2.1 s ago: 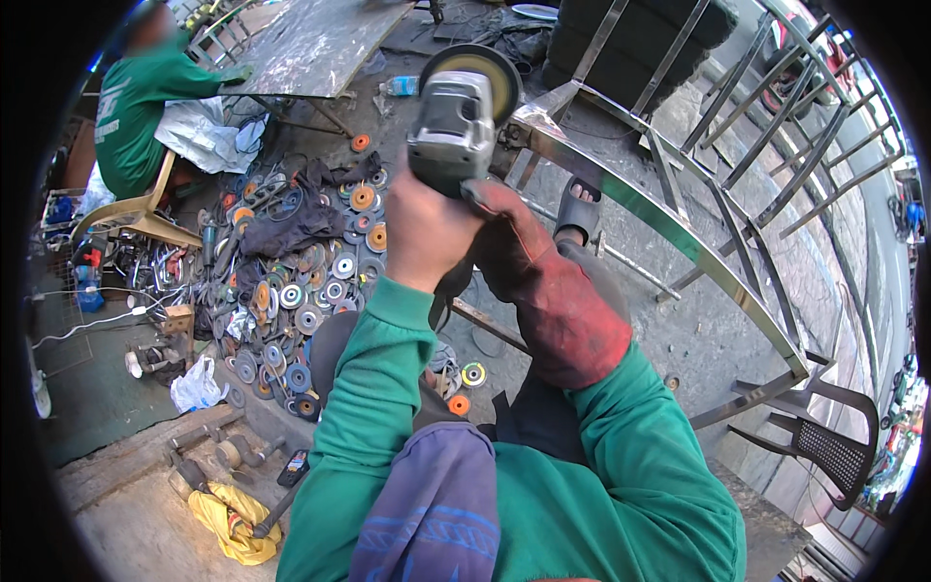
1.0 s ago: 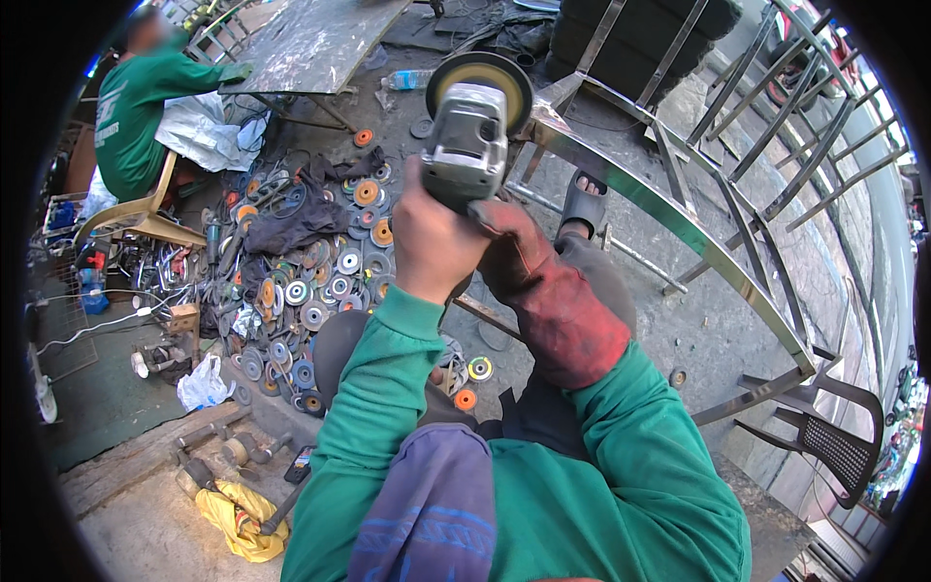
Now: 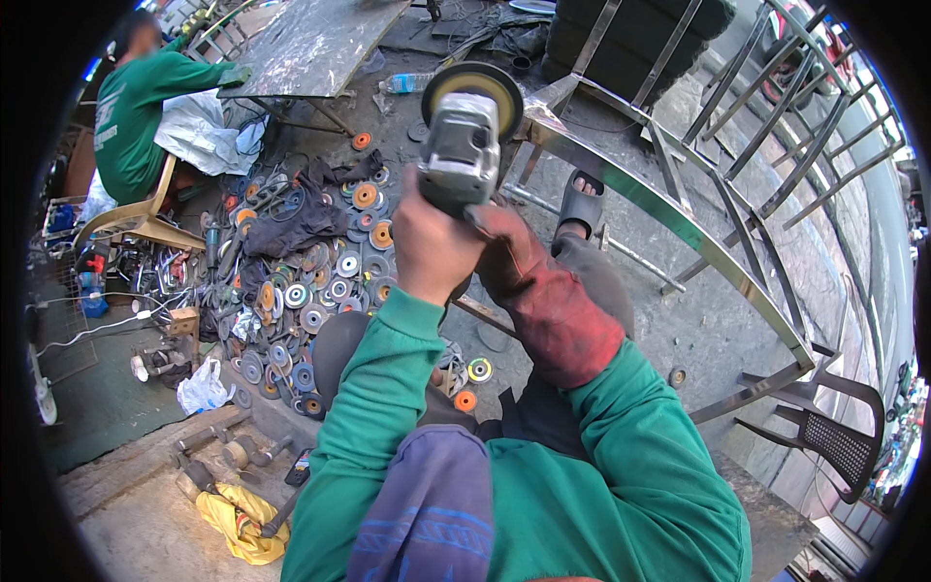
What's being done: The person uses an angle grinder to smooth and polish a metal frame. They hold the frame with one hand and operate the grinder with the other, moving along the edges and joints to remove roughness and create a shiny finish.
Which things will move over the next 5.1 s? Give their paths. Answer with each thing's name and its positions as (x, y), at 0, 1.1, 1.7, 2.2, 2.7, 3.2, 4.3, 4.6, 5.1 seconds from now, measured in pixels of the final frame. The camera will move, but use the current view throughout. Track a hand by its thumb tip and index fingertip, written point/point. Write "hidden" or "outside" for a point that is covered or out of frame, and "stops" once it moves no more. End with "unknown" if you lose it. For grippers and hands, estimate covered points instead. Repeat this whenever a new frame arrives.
angle grinder: (461, 150) (463, 157) (454, 146) (455, 138) (461, 132) (448, 129) (456, 150) (454, 145) (455, 140)
left hand: (496, 204)/(448, 165) (491, 208)/(446, 167) (494, 201)/(446, 164) (494, 194)/(449, 154) (503, 187)/(448, 151) (488, 179)/(443, 147) (494, 207)/(448, 167) (494, 204)/(450, 163) (494, 198)/(449, 159)

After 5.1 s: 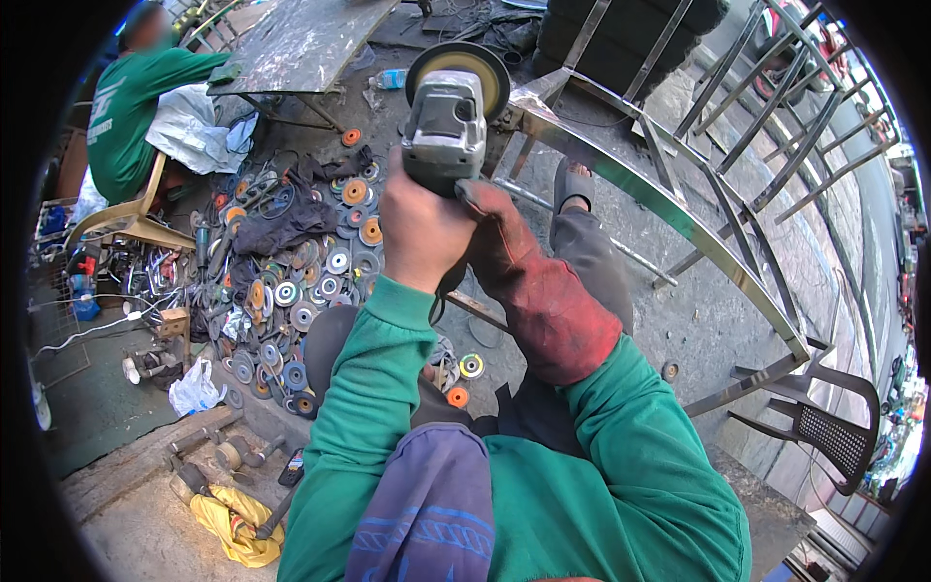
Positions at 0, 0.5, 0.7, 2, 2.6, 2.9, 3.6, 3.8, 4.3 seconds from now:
angle grinder: (447, 131) (451, 128) (448, 132) (471, 152) (482, 153) (480, 155) (476, 154) (488, 162) (471, 152)
left hand: (486, 189)/(440, 150) (488, 187)/(440, 149) (485, 192)/(450, 154) (497, 207)/(445, 177) (502, 208)/(449, 176) (504, 207)/(449, 173) (504, 208)/(448, 176) (507, 209)/(453, 178) (491, 202)/(444, 167)
right hand: (467, 198)/(426, 179) (477, 189)/(428, 189) (460, 198)/(425, 183) (486, 214)/(438, 198) (498, 208)/(462, 198) (491, 214)/(456, 196) (490, 222)/(454, 198) (490, 221)/(454, 199) (474, 204)/(434, 185)

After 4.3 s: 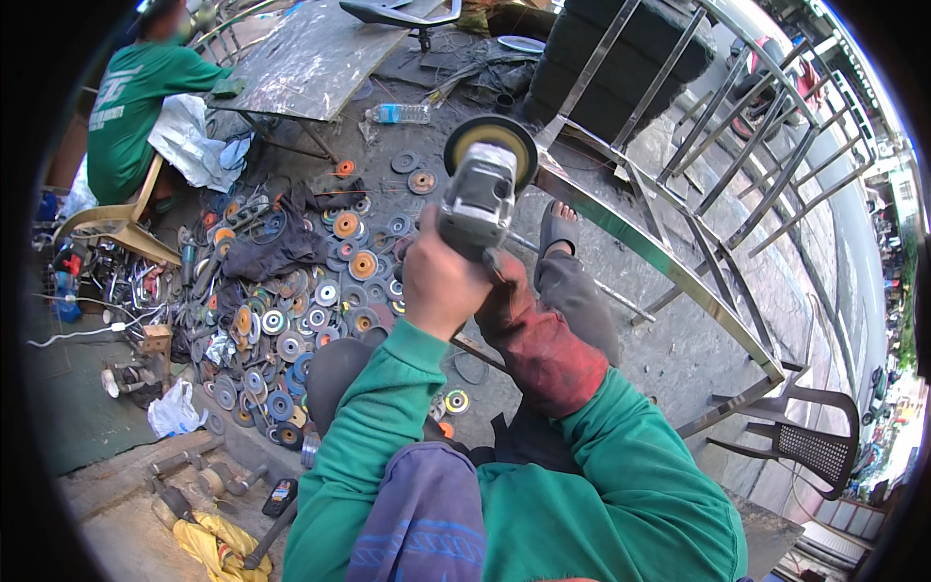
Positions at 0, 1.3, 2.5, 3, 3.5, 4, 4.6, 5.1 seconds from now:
angle grinder: (480, 198) (468, 220) (482, 230) (478, 237) (483, 232) (397, 209) (337, 232) (326, 257)
left hand: (496, 246)/(454, 211) (493, 282)/(456, 234) (507, 303)/(469, 246) (508, 301)/(466, 250) (504, 301)/(466, 245) (432, 234)/(418, 210) (364, 242)/(364, 212) (308, 235)/(328, 231)
right hand: (481, 248)/(441, 227) (469, 293)/(427, 255) (468, 307)/(434, 260) (469, 301)/(435, 262) (467, 306)/(433, 267) (449, 275)/(414, 272) (387, 371)/(383, 288) (587, 179)/(453, 162)

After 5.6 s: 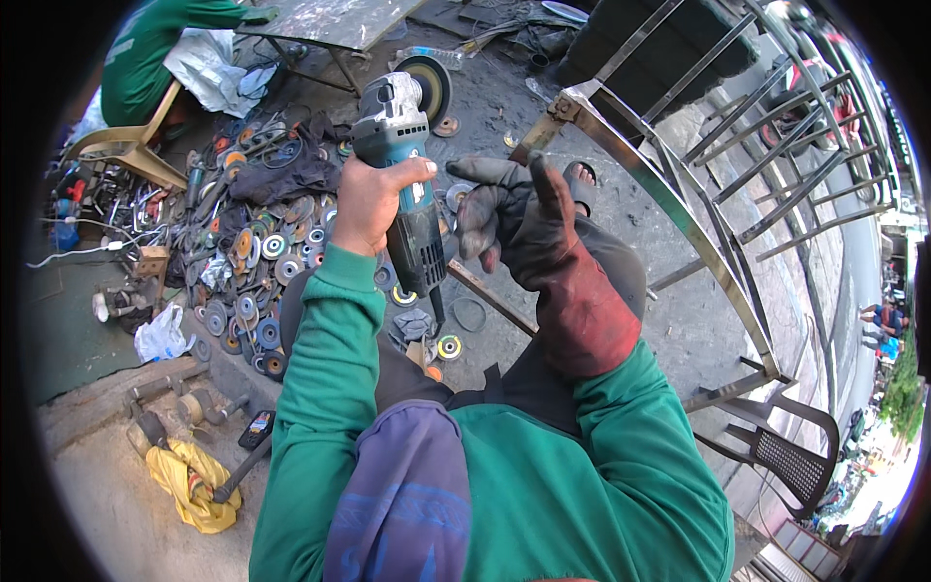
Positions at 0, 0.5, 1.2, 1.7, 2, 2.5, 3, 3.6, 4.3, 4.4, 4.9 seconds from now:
angle grinder: (402, 163) (390, 159) (399, 161) (509, 172) (518, 179) (523, 173) (521, 170) (526, 161) (515, 158) (520, 157) (523, 156)
left hand: (427, 169)/(416, 149) (416, 164)/(404, 142) (426, 203)/(405, 159) (522, 231)/(470, 172) (521, 242)/(468, 174) (528, 243)/(489, 175) (534, 240)/(481, 163) (537, 229)/(482, 163) (536, 227)/(476, 160) (535, 228)/(482, 156) (540, 231)/(479, 163)
right hand: (549, 152)/(454, 173) (610, 155)/(492, 140) (445, 238)/(431, 223) (504, 225)/(453, 185) (493, 237)/(455, 188) (497, 227)/(459, 184) (497, 226)/(459, 183) (499, 222)/(459, 182) stops

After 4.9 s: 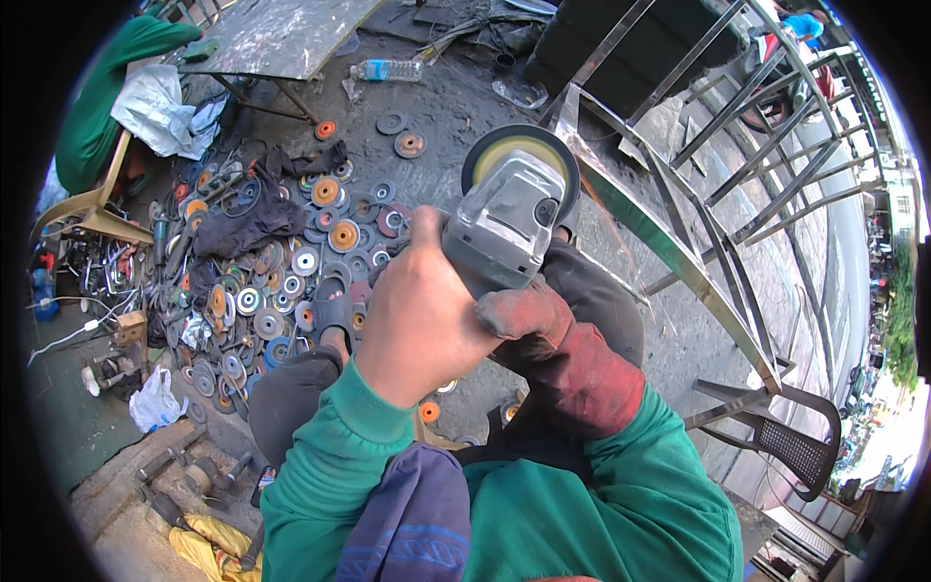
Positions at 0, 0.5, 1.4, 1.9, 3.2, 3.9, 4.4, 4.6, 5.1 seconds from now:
angle grinder: (505, 221) (448, 217) (286, 217) (284, 219) (261, 218) (256, 221) (258, 220) (257, 219) (291, 214)
left hand: (533, 316)/(452, 233) (477, 290)/(416, 228) (327, 233)/(308, 203) (328, 234)/(313, 209) (305, 226)/(288, 204) (299, 229)/(284, 205) (300, 228)/(287, 208) (301, 229)/(287, 207) (342, 242)/(312, 198)
right hand: (477, 318)/(429, 250) (472, 295)/(410, 250) (490, 226)/(430, 219) (496, 220)/(423, 202) (436, 421)/(381, 274) (434, 416)/(381, 281) (425, 420)/(368, 310) (425, 411)/(373, 265) (443, 293)/(420, 280)

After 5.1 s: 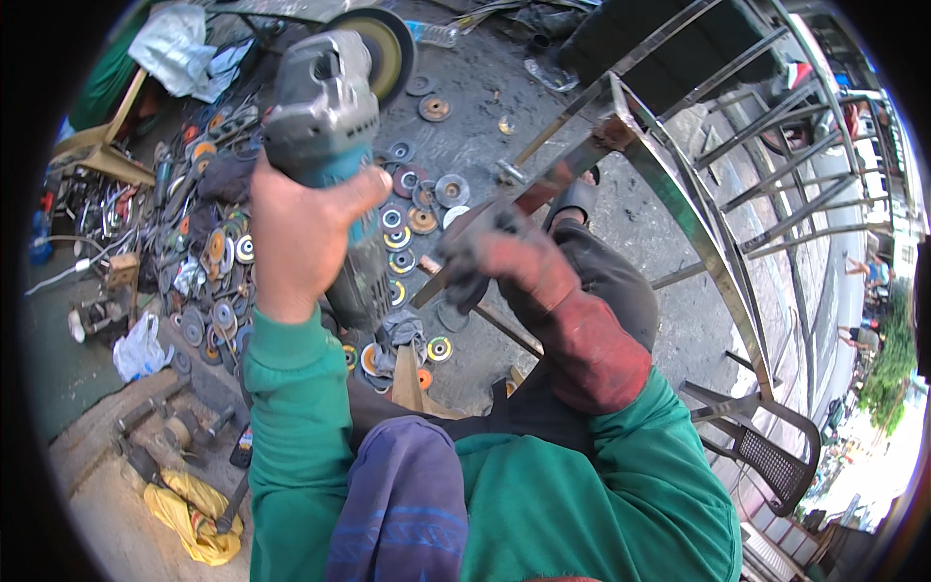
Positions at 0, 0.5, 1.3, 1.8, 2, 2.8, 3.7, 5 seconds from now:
angle grinder: (332, 143) (521, 208) (543, 202) (555, 189) (548, 193) (540, 200) (510, 196) (539, 194)
left hand: (384, 179)/(356, 131) (535, 279)/(472, 196) (568, 283)/(496, 191) (575, 279)/(495, 186) (578, 279)/(496, 183) (575, 274)/(495, 189) (543, 281)/(464, 193) (562, 282)/(488, 191)
right hand: (480, 247)/(450, 235) (497, 296)/(446, 234) (522, 293)/(467, 220) (520, 287)/(461, 232) (520, 287)/(464, 228) (518, 283)/(459, 226) (490, 291)/(433, 235) (515, 303)/(476, 224)

